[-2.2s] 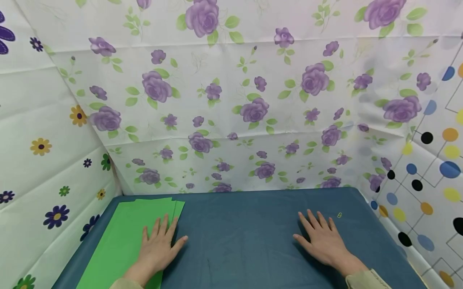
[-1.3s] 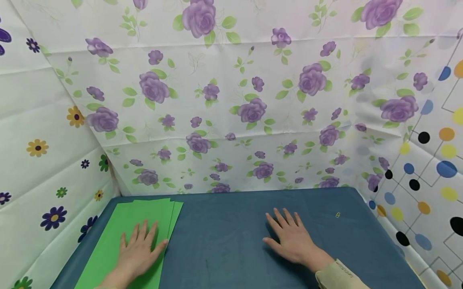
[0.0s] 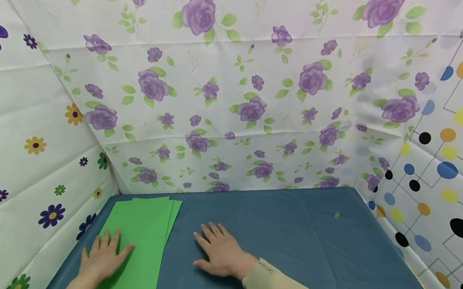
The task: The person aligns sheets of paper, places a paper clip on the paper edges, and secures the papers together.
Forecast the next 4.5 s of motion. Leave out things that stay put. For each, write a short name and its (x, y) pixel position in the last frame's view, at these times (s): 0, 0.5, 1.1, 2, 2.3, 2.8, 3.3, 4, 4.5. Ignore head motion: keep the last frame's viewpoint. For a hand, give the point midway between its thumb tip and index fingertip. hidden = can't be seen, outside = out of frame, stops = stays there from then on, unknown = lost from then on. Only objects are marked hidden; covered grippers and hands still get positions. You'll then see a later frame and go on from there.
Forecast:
stack of green paper sheets: (130, 240) (130, 240) (130, 240) (142, 239) (154, 239) (165, 240) (184, 239) (212, 238) (229, 239)
left hand: (127, 235) (122, 238) (118, 239) (132, 241) (140, 240) (151, 241) (168, 243) (197, 248) (212, 252)
right hand: (192, 245) (167, 261) (156, 270) (161, 263) (167, 261) (178, 263) (199, 264) unknown

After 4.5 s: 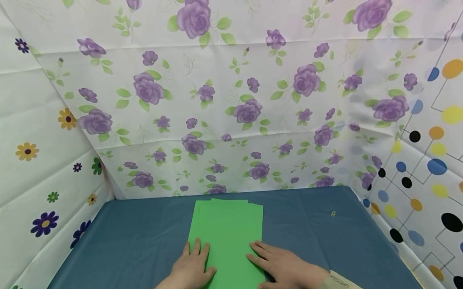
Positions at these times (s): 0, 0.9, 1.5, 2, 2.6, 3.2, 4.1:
stack of green paper sheets: (228, 242) (250, 242) (250, 241) (250, 241) (250, 241) (248, 241) (246, 240)
left hand: (211, 255) (235, 260) (227, 239) (207, 222) (201, 218) stops
right hand: (250, 266) (277, 264) (274, 247) (288, 222) (290, 219) (283, 219) (278, 218)

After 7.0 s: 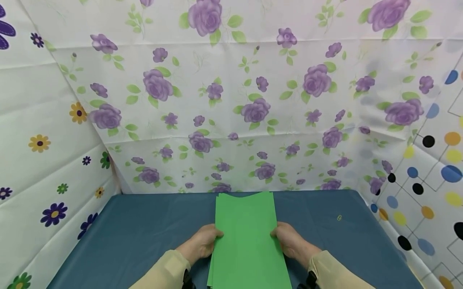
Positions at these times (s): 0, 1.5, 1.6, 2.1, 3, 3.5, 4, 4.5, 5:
stack of green paper sheets: (247, 238) (244, 197) (243, 195) (243, 184) (243, 185) (243, 187) stops
left hand: (220, 226) (215, 191) (215, 189) (215, 182) (216, 182) (216, 184) (217, 186) (216, 187) (216, 192)
right hand: (268, 226) (266, 191) (266, 190) (265, 185) (264, 187) (263, 189) stops

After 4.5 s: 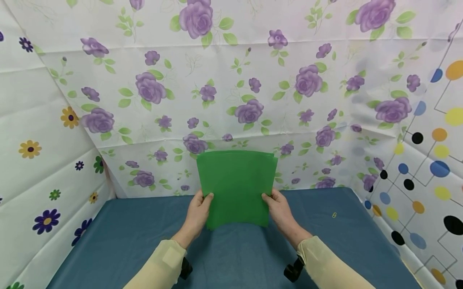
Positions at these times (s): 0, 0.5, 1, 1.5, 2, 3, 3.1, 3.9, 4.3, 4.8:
stack of green paper sheets: (237, 189) (236, 190) (237, 192) (238, 192) (239, 192) (238, 192) (238, 192) (241, 201) (245, 215) (247, 230)
left hand: (212, 189) (212, 193) (210, 188) (210, 176) (212, 181) (214, 182) (214, 182) (216, 189) (219, 202) (222, 216)
right hand: (258, 190) (257, 190) (258, 186) (260, 173) (259, 174) (258, 181) (258, 182) (259, 188) (263, 202) (264, 216)

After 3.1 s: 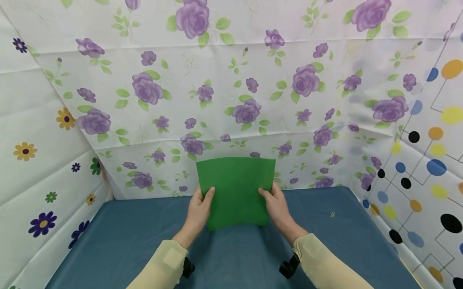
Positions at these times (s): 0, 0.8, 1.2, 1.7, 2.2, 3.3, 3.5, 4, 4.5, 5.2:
stack of green paper sheets: (237, 193) (239, 202) (243, 215) (246, 230) (244, 232) stops
left hand: (212, 183) (214, 189) (217, 203) (220, 217) stops
right hand: (256, 182) (258, 188) (262, 202) (263, 216) (261, 218) (262, 219) (262, 219) (261, 219) (266, 220) (287, 212)

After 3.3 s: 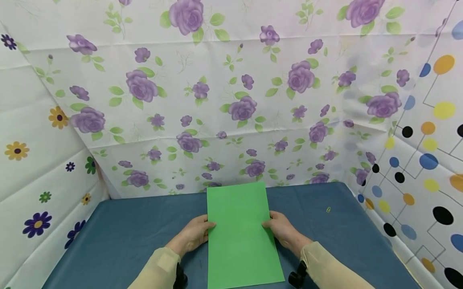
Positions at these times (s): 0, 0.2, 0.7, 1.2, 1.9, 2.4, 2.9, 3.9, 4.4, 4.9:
right hand: (259, 215) (259, 215) (258, 216) (263, 216) (284, 208) (308, 208) (320, 212) (314, 215) unknown

